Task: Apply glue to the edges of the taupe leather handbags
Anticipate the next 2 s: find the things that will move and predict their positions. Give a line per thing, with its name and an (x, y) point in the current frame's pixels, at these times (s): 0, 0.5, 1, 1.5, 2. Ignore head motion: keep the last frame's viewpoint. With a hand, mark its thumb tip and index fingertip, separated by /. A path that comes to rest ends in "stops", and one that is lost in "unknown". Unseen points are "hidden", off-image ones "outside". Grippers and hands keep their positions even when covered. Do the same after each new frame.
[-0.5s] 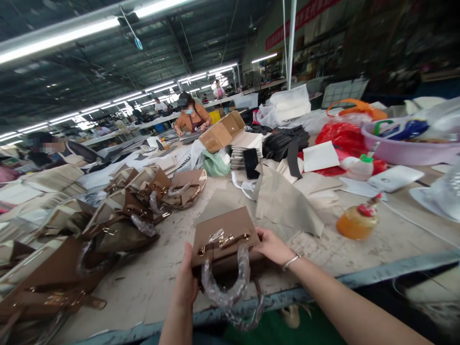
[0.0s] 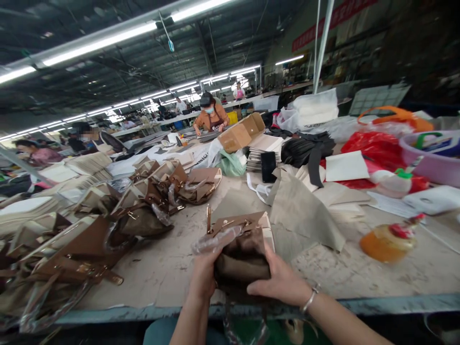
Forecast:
taupe leather handbag: (239, 254) (245, 238) (253, 237) (248, 235) (243, 242)
right hand: (250, 285)/(243, 244) (244, 260)/(242, 247) (255, 231)/(253, 224) (247, 241)/(246, 243) (245, 251)/(239, 256)

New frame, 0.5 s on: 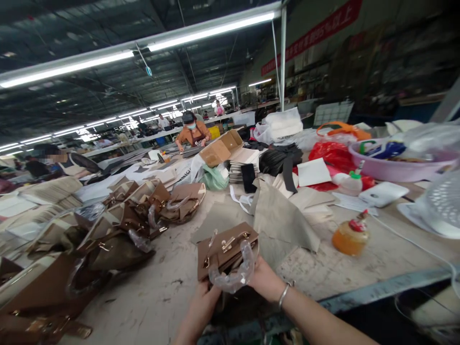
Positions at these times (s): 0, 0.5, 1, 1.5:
taupe leather handbag: (228, 254) (237, 251) (232, 250) (227, 258)
right hand: (228, 277)/(226, 263) (237, 244)/(236, 238) (231, 257)/(230, 258) (228, 268)/(225, 274)

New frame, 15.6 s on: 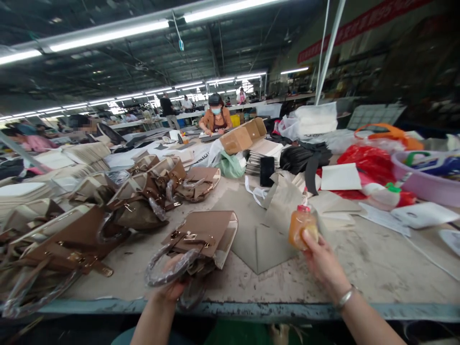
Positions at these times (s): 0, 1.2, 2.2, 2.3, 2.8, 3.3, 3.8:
taupe leather handbag: (201, 244) (207, 242) (227, 242) (230, 241) (228, 241) (231, 234) (236, 233)
amber glue bottle with red nozzle: (303, 228) hidden (298, 244) stops
left hand: (193, 261)/(188, 258) (210, 260)/(208, 252) (229, 268)/(230, 257) (227, 266)/(229, 254) (236, 272)/(246, 273) (232, 263)/(236, 245) (238, 249)/(252, 231)

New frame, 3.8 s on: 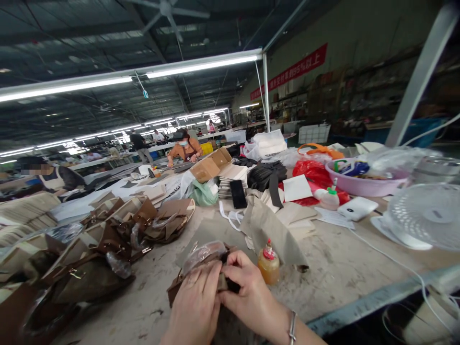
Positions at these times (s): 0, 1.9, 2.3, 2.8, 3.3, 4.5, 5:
taupe leather handbag: (205, 273) outside outside outside outside outside outside
amber glue bottle with red nozzle: (269, 265) (263, 266) (259, 285) (257, 294) (257, 294) (261, 288) (261, 286)
left hand: (209, 291)/(220, 265) (142, 332)/(151, 313) (164, 331)/(177, 311) (178, 327)/(186, 306) (185, 331)/(191, 307) stops
right hand: (222, 297)/(223, 290) (265, 275)/(266, 258) (278, 293)/(268, 272) (288, 298)/(265, 292) (282, 299)/(264, 303) (289, 291)/(266, 293) (288, 290)/(265, 290)

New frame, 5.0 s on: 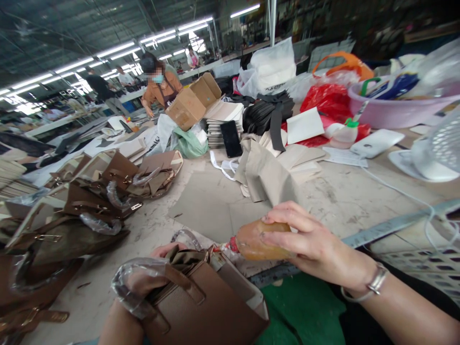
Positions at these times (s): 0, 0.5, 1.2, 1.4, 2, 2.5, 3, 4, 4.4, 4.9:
taupe leather handbag: (205, 304) (203, 305) (204, 307) (203, 307) (204, 306) (204, 305) (203, 306) (200, 301) (184, 274) (183, 265)
amber glue bottle with red nozzle: (259, 241) (276, 249) (275, 245) (277, 247) (275, 250) (272, 242) (269, 240) (272, 244) (270, 239) (268, 244)
left hand: (172, 283)/(185, 258) (169, 283)/(184, 257) (174, 280)/(186, 254) (173, 281)/(185, 255) (173, 278)/(185, 253) (173, 278)/(190, 257) (173, 276)/(187, 253) (174, 267)/(186, 248) (173, 233)/(181, 222) (176, 227)/(181, 218)
right hand: (290, 239)/(264, 243) (300, 245)/(279, 251) (297, 242)/(277, 245) (299, 242)/(279, 247) (289, 248)/(277, 249) (291, 240)/(275, 240) (284, 241)/(271, 239) (290, 244)/(276, 245) (289, 239)/(275, 239) (285, 242)/(269, 246)

